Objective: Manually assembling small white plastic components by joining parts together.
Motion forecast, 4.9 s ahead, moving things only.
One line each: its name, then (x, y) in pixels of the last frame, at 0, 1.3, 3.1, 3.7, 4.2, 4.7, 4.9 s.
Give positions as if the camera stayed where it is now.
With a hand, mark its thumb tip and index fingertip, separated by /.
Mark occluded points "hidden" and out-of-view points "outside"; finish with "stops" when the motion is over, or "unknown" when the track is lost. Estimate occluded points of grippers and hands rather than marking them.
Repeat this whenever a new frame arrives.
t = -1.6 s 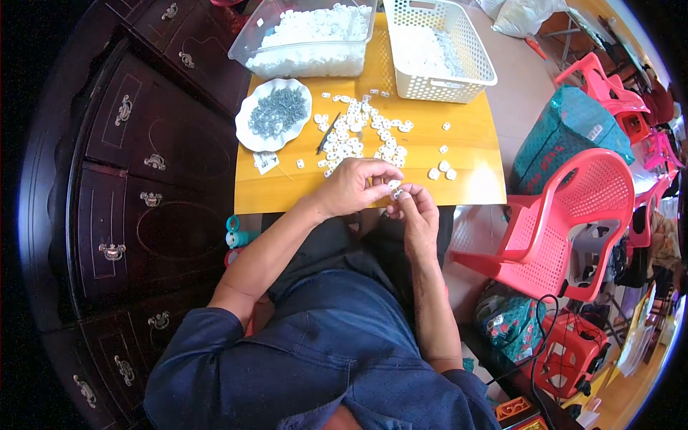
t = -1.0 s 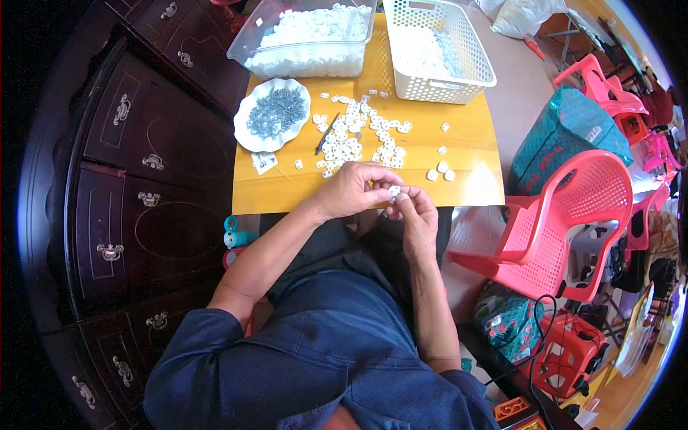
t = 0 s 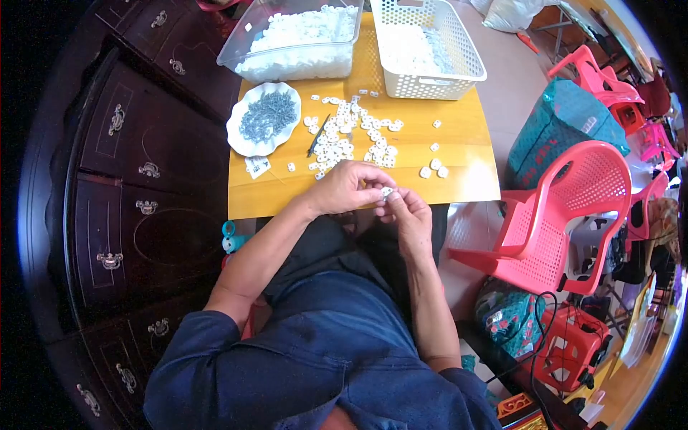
round white plastic cap: (387, 190) (374, 171) (374, 171) hidden hidden hidden hidden
left hand: (382, 195)/(390, 187) (393, 201)/(396, 188) (416, 140)/(420, 138) (433, 146)/(431, 147) (431, 144)/(433, 144) (423, 150)/(426, 149) (409, 165)/(407, 162)
right hand: (393, 192)/(385, 191) (402, 192)/(389, 194) (404, 187)/(399, 193) (407, 187)/(403, 193) (408, 186)/(405, 192) (408, 185)/(404, 190) (410, 184)/(406, 186)

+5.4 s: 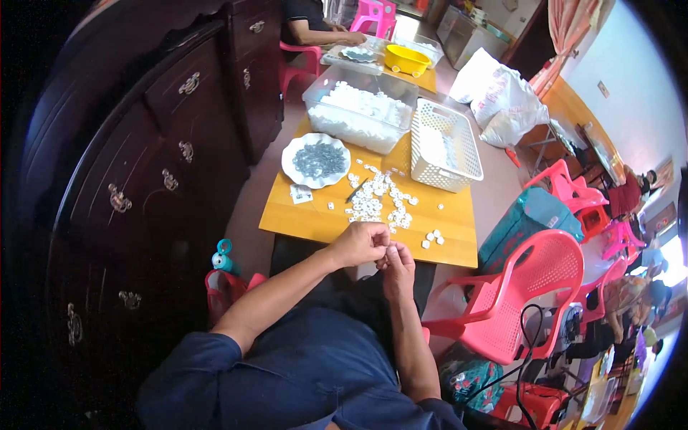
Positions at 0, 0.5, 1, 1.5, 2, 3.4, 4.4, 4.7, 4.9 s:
white plastic housing with metal insert: hidden hidden hidden hidden hidden (367, 247) (416, 237) stops
left hand: (387, 247)/(384, 246) (372, 242)/(370, 239) (375, 252)/(374, 249) (369, 243)/(369, 242) (365, 237)/(365, 238) (365, 241)/(366, 242) (392, 213)/(396, 211) (405, 215)/(407, 216) (404, 218)/(405, 220)
right hand: (392, 246)/(387, 245) (375, 244)/(369, 248) (378, 248)/(374, 252) (377, 245)/(369, 247) (376, 243)/(372, 239) (370, 246)/(379, 243) (421, 238)/(426, 236) stops

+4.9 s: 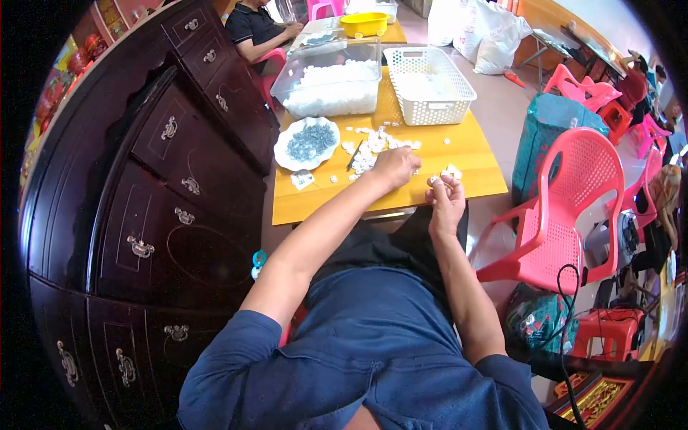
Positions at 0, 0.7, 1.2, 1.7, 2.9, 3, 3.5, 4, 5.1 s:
white plastic housing with metal insert: (433, 181) (427, 183) (399, 196) (399, 195) (391, 201) (391, 201) (397, 197) (393, 202) (390, 202)
left hand: (413, 167)/(416, 169) (409, 155)/(406, 152) (380, 187)/(386, 184) (379, 190)/(384, 187) (379, 191)/(384, 187) (380, 191)/(384, 188) (380, 191)/(384, 188) (379, 190)/(384, 189) (384, 195)/(388, 192)
right hand: (438, 179)/(443, 176) (432, 182)/(436, 178) (403, 193)/(406, 187) (402, 194)/(404, 189) (394, 200)/(395, 194) (394, 200)/(395, 194) (399, 196)/(401, 191) (395, 200)/(397, 194) (393, 201)/(395, 196)

